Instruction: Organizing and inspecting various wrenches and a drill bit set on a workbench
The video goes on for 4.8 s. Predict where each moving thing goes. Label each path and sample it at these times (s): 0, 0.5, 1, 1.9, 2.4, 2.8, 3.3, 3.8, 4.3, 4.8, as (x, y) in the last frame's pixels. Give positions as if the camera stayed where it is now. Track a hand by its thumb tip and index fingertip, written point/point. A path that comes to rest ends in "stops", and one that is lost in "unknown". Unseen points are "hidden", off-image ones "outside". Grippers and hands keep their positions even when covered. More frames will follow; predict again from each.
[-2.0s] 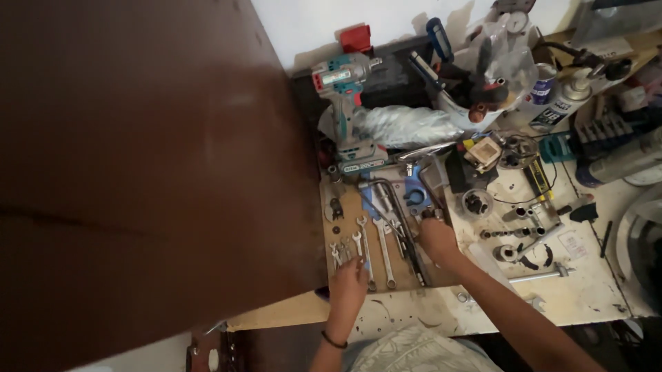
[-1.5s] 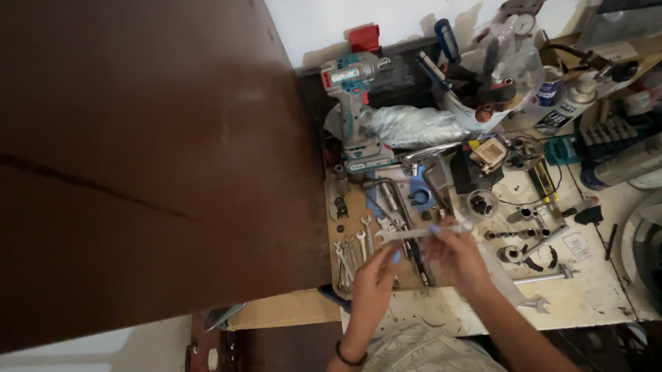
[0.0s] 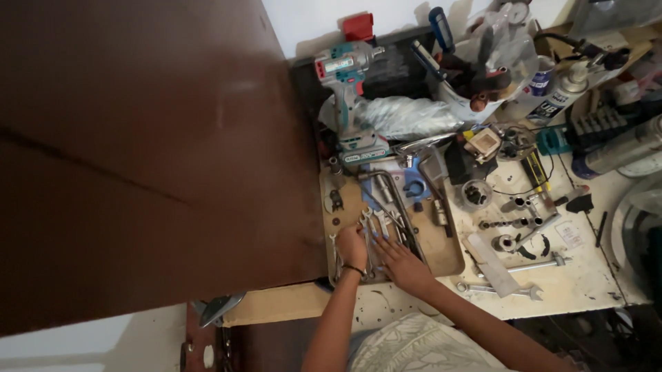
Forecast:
large silver combination wrench: (385, 231) (383, 228) (392, 243) stops
deep metal socket: (440, 213) (440, 213) (471, 200) (532, 174) (519, 176) stops
L-shaped socket wrench: (401, 210) (401, 210) (401, 210) (401, 210) (401, 210) (401, 210) (404, 208) (403, 214) (416, 218) (414, 213)
left hand: (363, 231)/(362, 233) (380, 260)/(369, 241) (382, 269)/(370, 246) (394, 269)/(386, 243) (391, 267)/(383, 246) (391, 264)/(388, 245) (392, 262)/(388, 246) (381, 194)/(376, 182) (385, 168)/(363, 166) (379, 173)/(375, 171)
right hand: (380, 266)/(370, 243) (379, 267)/(372, 242) (439, 213)/(441, 208) (532, 174)/(544, 171) (514, 178)/(530, 174) (440, 237)/(438, 239) (414, 240)/(413, 241) (409, 263)/(416, 259) (430, 261)/(436, 258) (427, 249)/(433, 253)

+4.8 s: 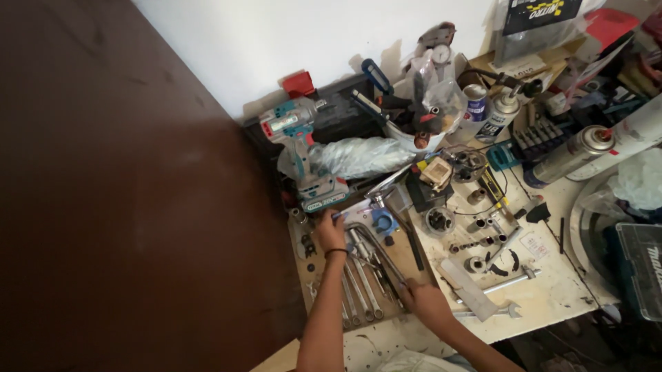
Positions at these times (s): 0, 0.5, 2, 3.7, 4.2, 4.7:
L-shaped socket wrench: (382, 253) (388, 258) (420, 261) stops
blue and white flat packet: (364, 217) (360, 216) (518, 293) (646, 25) outside hidden
left hand: (343, 215)/(339, 214) (344, 218)/(345, 207) (457, 300)/(459, 296) unknown
right hand: (400, 288)/(407, 289) (411, 292)/(420, 296) (567, 307)/(543, 284) outside/(660, 1) outside (645, 217)/(607, 187)

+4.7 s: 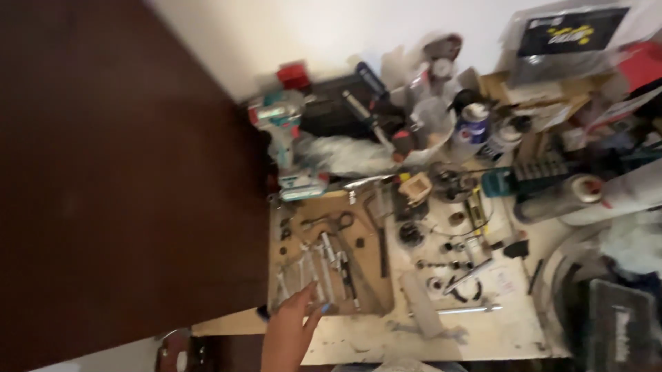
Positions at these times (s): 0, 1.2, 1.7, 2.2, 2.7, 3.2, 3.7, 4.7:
L-shaped socket wrench: (357, 269) (420, 293) (425, 299) (430, 301) (442, 300) (431, 296) (434, 296) (382, 297)
black C-shaped clip: (345, 220) (344, 220) (321, 216) (299, 212) stops
dark hex key: (367, 207) (367, 207) (367, 207) (367, 207) (365, 207) (329, 208) (319, 209) (319, 209)
small clear plastic box: (379, 202) (379, 202) (379, 202) (379, 202) (379, 202) (379, 202) (379, 202) (339, 227)
left hand: (324, 307)/(318, 283) (344, 231)/(342, 221) (307, 216)/(308, 209) (335, 227)/(337, 229) (370, 235)/(371, 230) (325, 228)/(335, 228) (365, 247)/(362, 241) (339, 243)/(342, 247)
right hand: (596, 279)/(567, 240) (443, 339)/(432, 346) (447, 351)/(434, 360) (449, 354)/(436, 360) (456, 354)/(441, 359) (447, 349)/(435, 359) (447, 348)/(436, 358) (401, 341)/(402, 345)

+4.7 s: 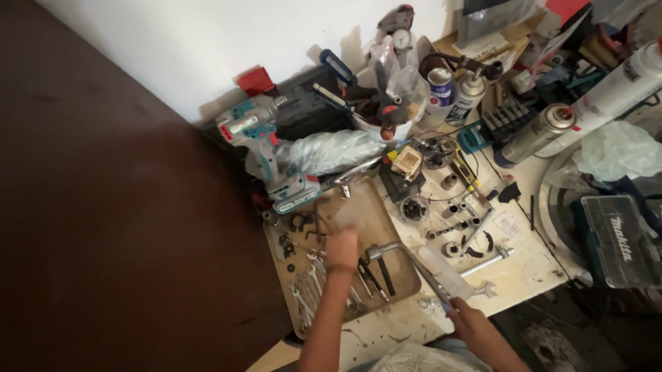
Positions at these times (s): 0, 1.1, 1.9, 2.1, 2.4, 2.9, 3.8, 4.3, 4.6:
L-shaped socket wrench: (421, 270) (386, 225) (397, 223) (392, 213) (376, 210) stops
small clear plastic box: (344, 220) (318, 301) (303, 272) stops
shiny chrome part: (357, 170) (357, 170) (362, 169) (362, 167) (361, 165) (357, 164) (321, 130) (321, 135) (315, 137)
left hand: (348, 237)/(353, 240) (328, 313)/(325, 320) (360, 184)/(352, 193) (360, 185)/(353, 190) (357, 185)/(350, 193) (355, 180)/(345, 203) (310, 144)/(306, 154) (305, 145)/(313, 149) (331, 165)/(330, 158)
right hand: (445, 308)/(446, 312) (395, 255)/(401, 255) (405, 255)/(410, 264) (396, 243)/(400, 247) (387, 242)/(392, 243) (391, 243)/(395, 241) (394, 247)/(402, 245) (401, 256)/(398, 241) (394, 246)/(393, 232)

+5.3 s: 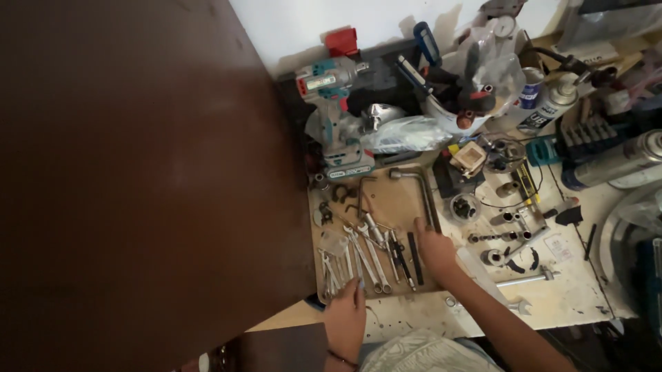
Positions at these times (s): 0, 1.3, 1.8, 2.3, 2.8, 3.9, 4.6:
flat black bar: (415, 258) (488, 234) (514, 166) hidden hidden hidden hidden
black pen-like tool with silver tip: (403, 265) (403, 265) (403, 265) (403, 265) (403, 262) (430, 239) (430, 239)
small black metal tool: (394, 248) (394, 248) (394, 248) (394, 248) (394, 248) (396, 249) (425, 261)
left hand: (361, 289)/(359, 279) (400, 281)/(402, 272) (353, 285)/(356, 280) (356, 285)/(356, 281) (370, 289)/(367, 281) (386, 295)/(382, 292) (385, 272)/(391, 279)
right hand: (427, 242)/(420, 225) (493, 254)/(495, 244) (534, 168)/(533, 163) (514, 156)/(526, 147) (412, 283)/(411, 275) (394, 260)/(402, 254) (420, 256)/(422, 250)

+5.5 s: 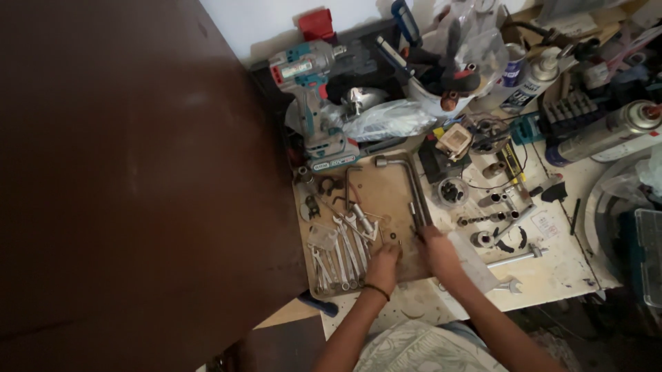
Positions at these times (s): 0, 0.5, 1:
small black metal tool: (422, 239) (411, 243) (399, 248)
left hand: (396, 258)/(401, 252) (382, 269)/(386, 262) (373, 251)/(375, 244)
right hand: (417, 238)/(418, 229) (373, 238)/(383, 228) (424, 217)/(425, 215)

